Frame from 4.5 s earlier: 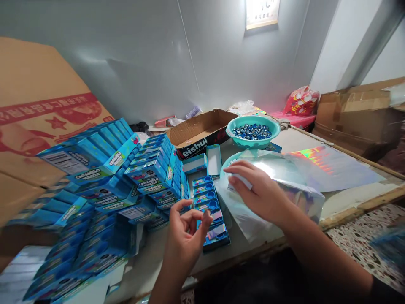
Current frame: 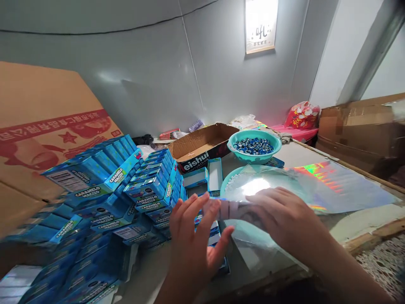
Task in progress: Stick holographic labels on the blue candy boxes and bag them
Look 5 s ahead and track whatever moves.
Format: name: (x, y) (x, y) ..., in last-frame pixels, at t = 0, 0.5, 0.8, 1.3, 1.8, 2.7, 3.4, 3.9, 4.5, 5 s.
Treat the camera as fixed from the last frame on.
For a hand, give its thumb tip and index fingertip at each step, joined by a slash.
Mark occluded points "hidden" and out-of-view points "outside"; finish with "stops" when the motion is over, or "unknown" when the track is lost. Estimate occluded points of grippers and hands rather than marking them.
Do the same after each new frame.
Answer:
holographic label sheet: (244, 211) (239, 220) (244, 227) (238, 220) (258, 203) (269, 210) stops
holographic label strip: hidden hidden hidden hidden (192, 220) (210, 237) (220, 230) (208, 217) (209, 212) (209, 208)
left hand: (225, 223)/(217, 203) (228, 217)/(236, 210) (220, 226)/(229, 226) (223, 244)/(230, 256) (181, 218)/(162, 214) (212, 256)/(203, 216) (229, 233)/(229, 241) (200, 214)/(208, 227) (204, 207)/(202, 218) (202, 203)/(203, 214)
right hand: (255, 206)/(245, 204) (244, 212)/(245, 223) (241, 224)/(240, 224) (250, 210)/(245, 209) (257, 193)/(262, 201) (211, 245)/(207, 243) (231, 217)/(232, 224) (213, 213)/(219, 213) (214, 206)/(215, 213) (216, 204)/(220, 209)

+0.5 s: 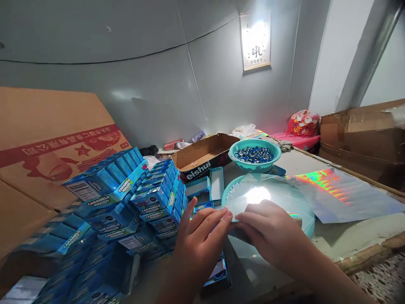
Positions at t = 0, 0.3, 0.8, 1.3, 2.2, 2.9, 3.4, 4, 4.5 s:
holographic label sheet: (237, 226) (242, 233) (237, 227) (259, 212) (270, 218) stops
holographic label strip: hidden hidden hidden (194, 227) (211, 245) (220, 238) (209, 225) (211, 221) (211, 217)
left hand: (227, 224)/(234, 217) (219, 233)/(228, 232) (223, 251)/(229, 263) (183, 225)/(166, 222) (213, 264)/(205, 224) (228, 240)/(230, 249) (202, 222)/(209, 235) (206, 216)/(204, 227) (204, 212)/(205, 223)
right hand: (242, 219)/(243, 231) (238, 230)/(238, 231) (246, 217)/(242, 216) (257, 201)/(263, 209) (212, 253)/(208, 251) (231, 225)/(232, 231) (213, 220)/(220, 221) (215, 215)/(217, 222) (217, 212)/(221, 218)

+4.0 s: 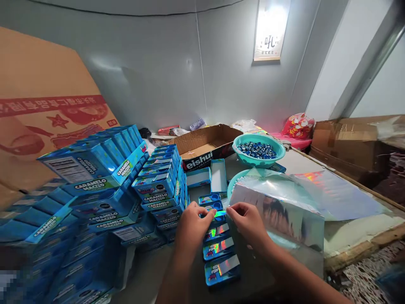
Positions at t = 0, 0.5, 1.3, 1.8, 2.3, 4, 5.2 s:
holographic label sheet: (278, 215) (278, 215) (278, 215) (278, 215) (270, 206) hidden (290, 205)
holographic label strip: hidden hidden hidden hidden hidden (220, 253) (231, 258)
left hand: (214, 208)/(211, 220) (214, 204)/(213, 215) (214, 210)/(211, 219) (210, 212)/(206, 216) (229, 219)/(225, 221) (207, 237)/(201, 224) (226, 255)/(200, 210)
right hand: (227, 208)/(227, 215) (229, 206)/(231, 211) (230, 211)/(231, 214) (231, 219)/(226, 218) (284, 207)/(285, 195) unknown

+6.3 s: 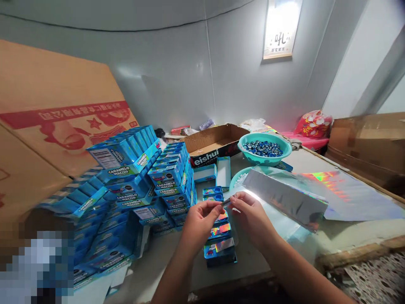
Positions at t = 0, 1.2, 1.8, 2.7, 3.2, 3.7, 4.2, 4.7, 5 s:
holographic label strip: (225, 203) (219, 193) (222, 193) (221, 187) (220, 189) (219, 194) (219, 194) stops
left hand: (226, 204)/(223, 205) (213, 192)/(206, 188) (212, 188)/(206, 182) (213, 183)/(215, 189) (217, 185)/(215, 186) (213, 192)/(208, 186) (214, 194)/(210, 190) (209, 197)/(211, 195) (208, 197)/(212, 197)
right hand: (231, 196)/(234, 201) (224, 190)/(226, 191) (230, 190)/(234, 190) (229, 184)/(234, 189) (228, 185)/(233, 189) (227, 193)/(227, 195) (229, 195)/(226, 195) (226, 199)/(223, 195) (229, 198)/(221, 198)

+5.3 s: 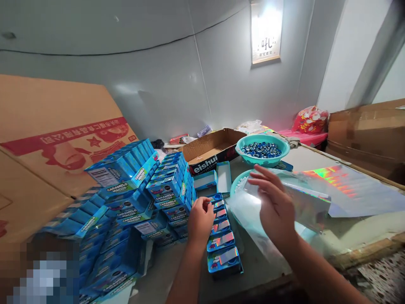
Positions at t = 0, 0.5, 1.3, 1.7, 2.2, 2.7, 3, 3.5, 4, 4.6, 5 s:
holographic label sheet: (297, 201) (280, 192) (253, 219) (245, 227) (252, 228) (260, 227) (259, 223) (258, 219) (258, 224) (263, 227) (264, 227)
left hand: (209, 204)/(211, 203) (217, 209)/(217, 208) (260, 228)/(270, 223) (251, 239)/(259, 233) (244, 231)/(252, 227) (256, 230)/(264, 223) (257, 227)/(265, 219) (256, 225)/(262, 218) (252, 219)/(254, 208) (262, 222)/(271, 217) (261, 222)/(270, 217)
right hand: (261, 189)/(247, 186) (290, 194)/(286, 188) (275, 232)/(273, 236) (265, 234)/(259, 237) (263, 233)/(260, 233) (273, 232)/(261, 223) (271, 229)/(262, 228) (274, 223)/(264, 221) (275, 223)/(265, 219) (274, 223)/(270, 227) (278, 220)/(273, 228)

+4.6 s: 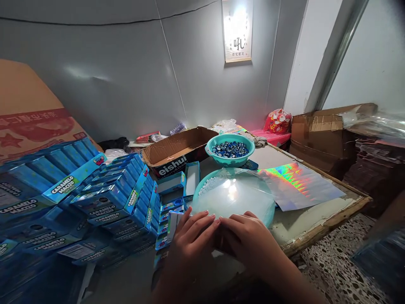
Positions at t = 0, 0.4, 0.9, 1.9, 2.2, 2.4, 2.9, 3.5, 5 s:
holographic label sheet: (217, 232) (218, 233) (213, 227) (242, 202) (236, 208) stops
holographic label strip: hidden hidden hidden (167, 234) (186, 243) (186, 246) (175, 235) (168, 234) (182, 196)
left hand: (212, 230)/(220, 223) (210, 230)/(220, 224) (213, 236)/(218, 238) (128, 241)/(153, 222) (137, 261)/(171, 224) (137, 265)/(172, 226) (155, 246)/(164, 230) (169, 240)/(174, 237) (178, 194)/(176, 193)
right hand: (225, 228)/(221, 233) (228, 226)/(224, 234) (228, 224)/(220, 226) (247, 187)/(247, 182) (192, 248)/(187, 235) (186, 248)/(185, 253) (179, 238)/(175, 240) (165, 229)/(175, 230) (186, 191)/(186, 194)

